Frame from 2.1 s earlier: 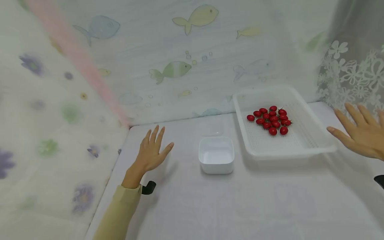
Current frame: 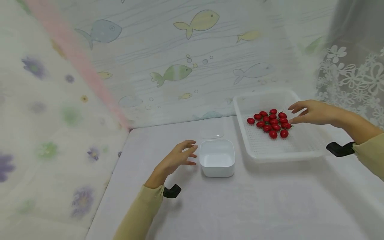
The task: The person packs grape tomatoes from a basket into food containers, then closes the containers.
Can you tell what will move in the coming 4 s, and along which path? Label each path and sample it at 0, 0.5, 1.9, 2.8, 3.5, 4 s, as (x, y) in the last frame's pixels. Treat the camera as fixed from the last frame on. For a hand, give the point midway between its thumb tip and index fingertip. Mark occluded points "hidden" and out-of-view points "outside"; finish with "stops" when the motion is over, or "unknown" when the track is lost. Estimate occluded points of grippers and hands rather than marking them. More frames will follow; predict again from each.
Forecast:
red grape tomato: (273, 134) (273, 134) (270, 136) (266, 135) (264, 123) (267, 120)
right hand: (287, 116) (279, 117) (268, 136) (262, 135) (261, 122) (264, 119)

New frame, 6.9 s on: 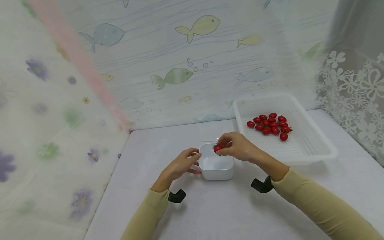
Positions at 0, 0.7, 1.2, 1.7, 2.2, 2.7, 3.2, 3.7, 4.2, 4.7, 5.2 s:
red grape tomato: (217, 149) (211, 155) (208, 156) (208, 159) (208, 161) (210, 159) stops
right hand: (215, 150) (208, 156) (205, 158) (206, 160) (207, 162) (206, 160) (213, 152) (236, 136) (260, 120) (279, 110) (285, 117)

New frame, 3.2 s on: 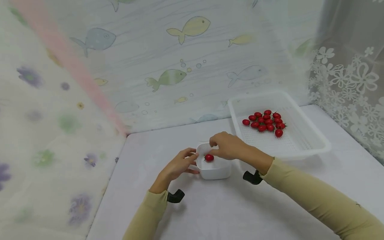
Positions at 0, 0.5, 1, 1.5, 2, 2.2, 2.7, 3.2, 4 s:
right hand: (209, 151) (231, 135) (254, 118) (273, 107) (279, 114) (279, 118) (276, 124) (278, 130) (273, 133)

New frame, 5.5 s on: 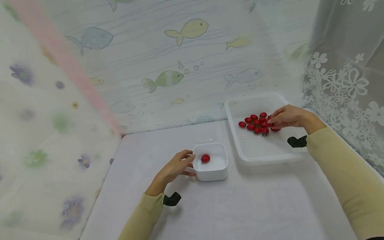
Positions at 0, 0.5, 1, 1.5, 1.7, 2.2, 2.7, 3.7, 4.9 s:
red grape tomato: (271, 122) (272, 120) (271, 119) (271, 120) (269, 120) (265, 124) (259, 128) (235, 140) (206, 159)
right hand: (267, 120) (268, 116) (269, 116) (267, 117) (266, 118) (261, 122) (256, 127) (233, 141) (204, 158)

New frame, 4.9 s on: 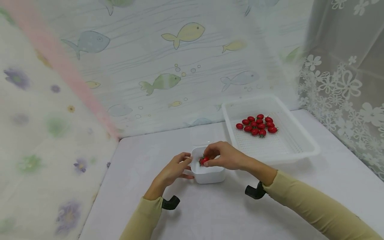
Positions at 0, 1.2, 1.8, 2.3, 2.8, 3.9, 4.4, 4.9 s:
red grape tomato: (204, 161) (203, 163) (200, 165) (200, 164) (199, 166) stops
right hand: (202, 161) (201, 163) (198, 166) stops

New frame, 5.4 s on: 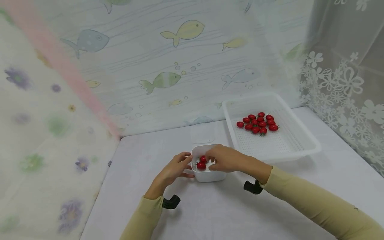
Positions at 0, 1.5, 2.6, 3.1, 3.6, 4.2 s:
right hand: (207, 167) (252, 133) (264, 121) (266, 121) (268, 124) (271, 126)

